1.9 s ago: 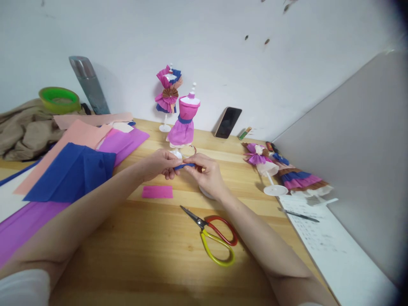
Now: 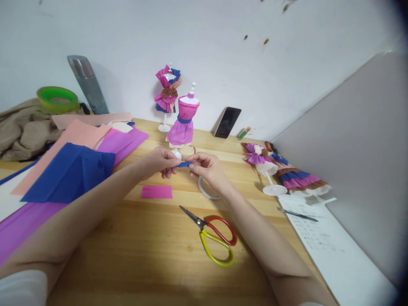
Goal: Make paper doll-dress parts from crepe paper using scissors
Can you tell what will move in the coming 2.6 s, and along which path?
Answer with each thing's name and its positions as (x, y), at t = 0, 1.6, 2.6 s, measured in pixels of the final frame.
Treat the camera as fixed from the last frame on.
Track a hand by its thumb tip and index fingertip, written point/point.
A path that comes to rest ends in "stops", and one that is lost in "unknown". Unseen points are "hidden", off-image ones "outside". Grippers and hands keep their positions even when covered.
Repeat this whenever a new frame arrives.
left hand: (182, 162)/(175, 173) (173, 173)/(173, 176) (181, 162)/(178, 169)

